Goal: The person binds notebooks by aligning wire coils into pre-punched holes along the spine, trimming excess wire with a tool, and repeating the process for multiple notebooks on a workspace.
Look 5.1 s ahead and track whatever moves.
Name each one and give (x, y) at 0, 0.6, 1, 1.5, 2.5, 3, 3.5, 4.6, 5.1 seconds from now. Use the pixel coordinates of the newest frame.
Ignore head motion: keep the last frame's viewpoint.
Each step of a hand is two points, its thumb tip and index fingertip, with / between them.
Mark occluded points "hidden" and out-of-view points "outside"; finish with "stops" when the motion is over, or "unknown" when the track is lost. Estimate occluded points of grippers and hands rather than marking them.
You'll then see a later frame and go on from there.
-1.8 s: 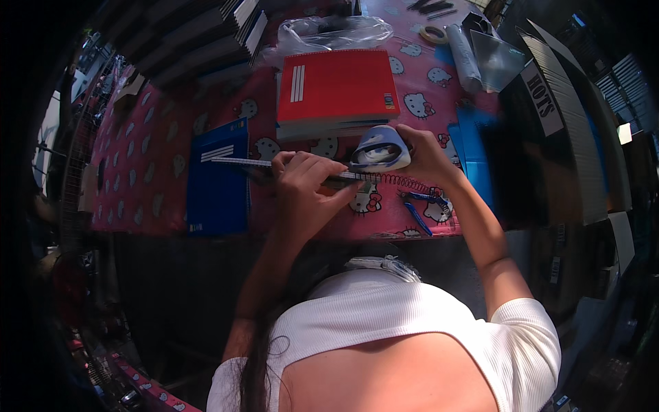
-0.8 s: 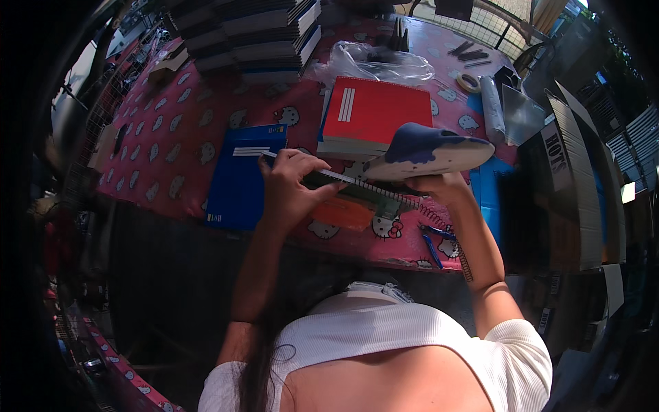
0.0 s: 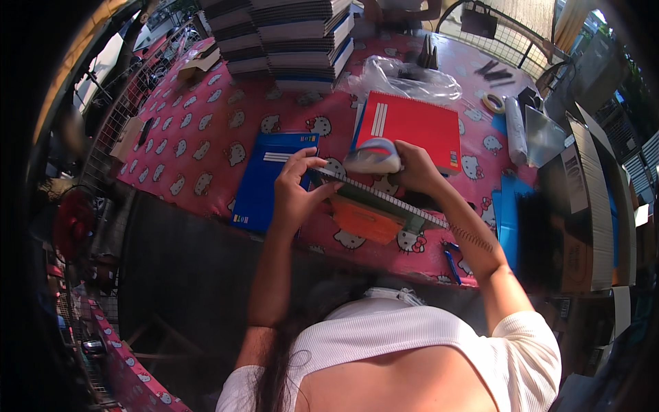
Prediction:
blue and white slipper: (373, 157) (348, 152) (475, 174) stops
blue-handled wire cutters: (452, 259) (452, 259) (452, 259) (423, 220) (430, 232) (447, 250) stops
green notebook: (377, 205) (367, 205) (372, 201) (412, 192) (431, 198) (264, 184) (274, 178) stops
red notebook: (411, 130) (411, 130) (411, 130) (411, 130) (411, 130) (411, 130) (415, 132) (361, 204) (372, 198)
black wire coil: (417, 211) (387, 199) (386, 191) (423, 178) (438, 191) (302, 190) (301, 188) hidden hidden
left hand: (335, 186)/(320, 163) (305, 172)/(302, 157) (310, 164)/(309, 157) (393, 172)/(385, 162) (414, 189)/(412, 185) (218, 210)/(218, 216) (225, 189)/(218, 190) (325, 205)/(291, 178) (414, 215)/(422, 179)
right hand: (388, 180)/(380, 153) (367, 167)/(368, 143) (462, 214)/(480, 199) (416, 233)/(436, 203) (435, 222)/(418, 221) (458, 194)/(465, 189) (452, 144)/(463, 147) (401, 239)/(415, 203) (519, 207)/(525, 205)

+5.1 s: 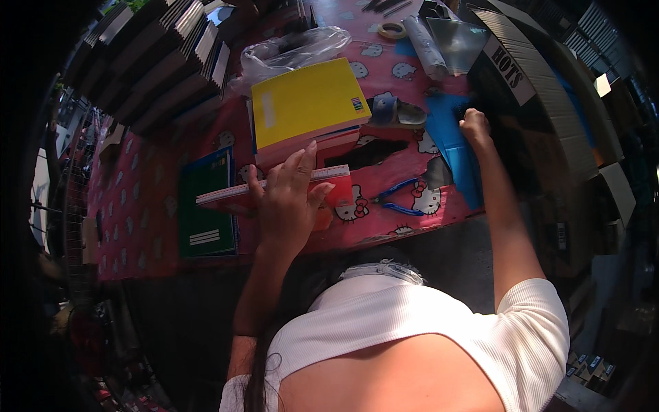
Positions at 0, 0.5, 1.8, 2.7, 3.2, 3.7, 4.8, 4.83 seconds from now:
blue and white slipper: (396, 111) (396, 111) (396, 111) (386, 131) (384, 139) (336, 157) (270, 160) (270, 162)
red notebook: (276, 194) (274, 200) (268, 205) (264, 210) (275, 202) (284, 198) stops
black wire coil: hidden (385, 165) (373, 187) (381, 189) (376, 180) (368, 189) (321, 175) (322, 176)
left hand: (327, 189)/(316, 150) (327, 187)/(322, 175) (327, 201)/(318, 191) (329, 205)/(313, 196) (311, 202)/(296, 188) (292, 201)/(272, 187) (247, 202)/(225, 194) (248, 203)/(228, 195)
right hand: (461, 122)/(467, 117) (377, 173)/(369, 157) (363, 150)/(362, 139) (372, 175)/(356, 144) (366, 171)/(349, 138) (346, 162)/(325, 134) (295, 170)/(277, 149) (298, 168)/(278, 148)

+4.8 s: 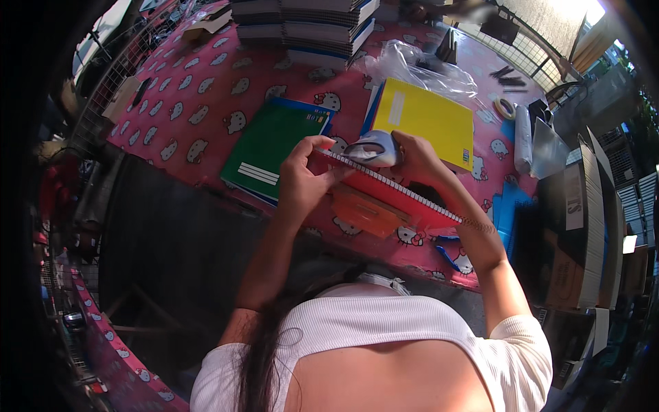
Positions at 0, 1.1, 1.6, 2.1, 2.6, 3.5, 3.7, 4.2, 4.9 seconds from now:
blue and white slipper: (372, 150) (491, 182) stops
blue-handled wire cutters: (446, 249) (451, 255) (467, 250) (455, 240) (468, 239) (461, 244) stops
red notebook: (386, 194) (393, 185) (437, 199) (457, 211) (344, 133) (273, 144) stops
yellow notebook: (427, 123) (427, 123) (427, 123) (427, 123) (427, 123) (439, 121) (432, 110) (396, 164) (364, 186)
black wire coil: (410, 193) (404, 171) (458, 184) (467, 197) (360, 119) hidden hidden hidden hidden
left hand: (351, 175)/(336, 154) (343, 146)/(341, 139) (414, 171)/(419, 155) (426, 193)/(445, 185) (229, 75)/(220, 69) (332, 120)/(322, 102) (359, 118)/(336, 91) (336, 160)/(326, 134) (333, 194)/(296, 157)
right hand: (395, 173)/(387, 145) (437, 258)/(462, 243) (438, 260)/(457, 240) (433, 248)/(455, 229) (454, 239)/(470, 234) (474, 152)/(483, 153) (473, 155)/(483, 154) (425, 195)/(434, 178) (415, 217)/(429, 201)

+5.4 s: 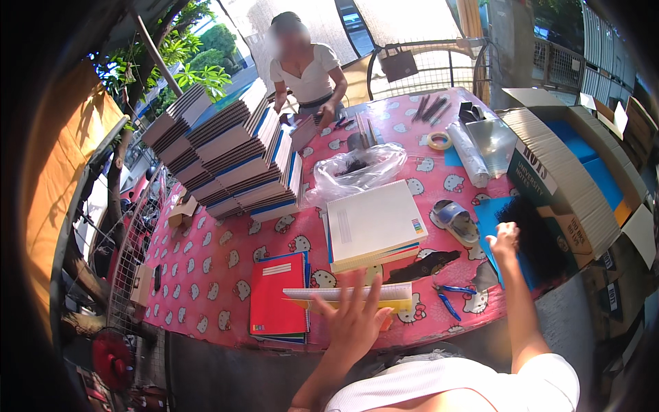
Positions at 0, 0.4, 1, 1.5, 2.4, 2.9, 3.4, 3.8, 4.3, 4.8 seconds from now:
blue and white slipper: (455, 222) (455, 222) (455, 222) (455, 222) (450, 215) (456, 249) (423, 265) (436, 256) (413, 272) (374, 281)
yellow notebook: (348, 299) (347, 298) (349, 304) (349, 303) (357, 307) (350, 309) (352, 304) (351, 306) (360, 303) (359, 309)
black wire coil: hidden hidden (420, 292) (428, 293) (441, 288) (436, 296) (433, 292) (430, 293) (430, 295) (421, 303)
left hand: (380, 310)/(374, 274) (384, 292)/(383, 286) (392, 301)/(386, 294) (394, 301)/(385, 294) (379, 302)/(368, 294) (386, 309)/(376, 300) (386, 305)/(376, 296) (383, 307)/(373, 298) (364, 304)/(352, 294) (357, 315)/(341, 297)
right hand: (490, 236)/(499, 230) (477, 249)/(473, 234) (416, 298)/(412, 288) (418, 300)/(414, 286) (450, 238)/(461, 225) (430, 285)/(417, 260) (425, 287)/(407, 263) (430, 283)/(412, 260) (411, 284)/(392, 265) (387, 291)/(374, 266)

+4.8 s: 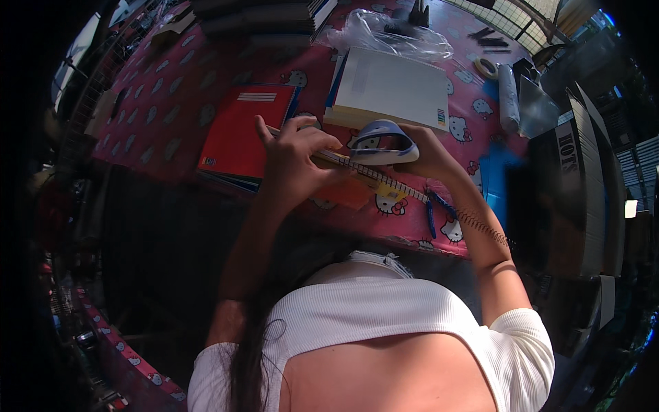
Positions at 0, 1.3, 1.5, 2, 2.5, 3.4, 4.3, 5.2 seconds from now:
blue and white slipper: (382, 144) (373, 95) (331, 108) (419, 70) (464, 136) stops
blue-handled wire cutters: (435, 211) (435, 211) (435, 211) (435, 211) (435, 210) (424, 197) (426, 205) (426, 205)
yellow notebook: (348, 170) (365, 170) (358, 160) (359, 160) (358, 161) (420, 161) (245, 131) (241, 132)
white notebook: (392, 89) (392, 89) (392, 89) (392, 89) (392, 89) (392, 89) (398, 89) (351, 146)
black wire coil: (424, 197) (387, 163) (376, 154) (363, 145) (371, 143) (436, 144) (212, 125) (208, 128)
left hand: (345, 176)/(335, 145) (306, 144)/(293, 120) (295, 136)/(277, 109) (279, 136)/(278, 124) (291, 113)/(293, 108) (395, 147)/(387, 140) (209, 128)/(199, 126) (304, 153)/(275, 126)
right hand: (394, 163)/(391, 127) (363, 126)/(354, 96) (349, 129)/(336, 100) (409, 96)/(418, 81) (430, 218)/(450, 199) (441, 194)/(411, 183) (439, 107)/(445, 113) (408, 184)/(411, 170)

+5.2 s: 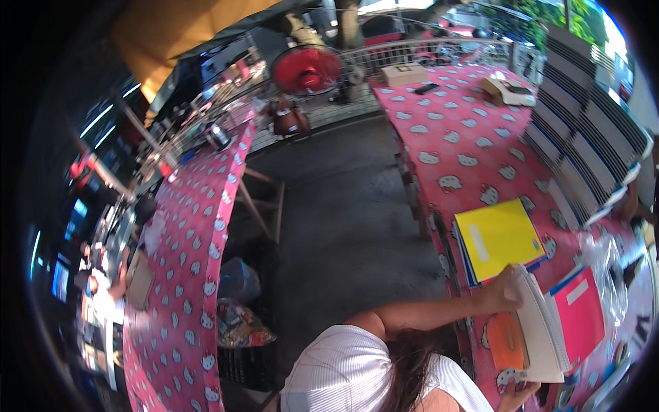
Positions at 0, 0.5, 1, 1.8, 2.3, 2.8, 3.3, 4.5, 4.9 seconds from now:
white notebook: (540, 328) (542, 326) (547, 325) (534, 309) (535, 316) (529, 323) (521, 322) hidden hidden
left hand: (523, 304)/(527, 269) (527, 306)/(526, 265) (550, 280)/(543, 281) (544, 372)/(567, 349) (555, 362)/(559, 355) (551, 367)/(554, 362) (554, 371)/(558, 362) (536, 393)/(544, 391) (534, 399)/(544, 395)
right hand: (519, 378)/(530, 372) (522, 363)/(531, 356) (529, 345)/(536, 337) (527, 338)/(532, 331) (533, 340)/(537, 334) (552, 371)/(557, 365) (555, 391)/(565, 382) (538, 371)/(550, 367) (534, 373)/(548, 372)

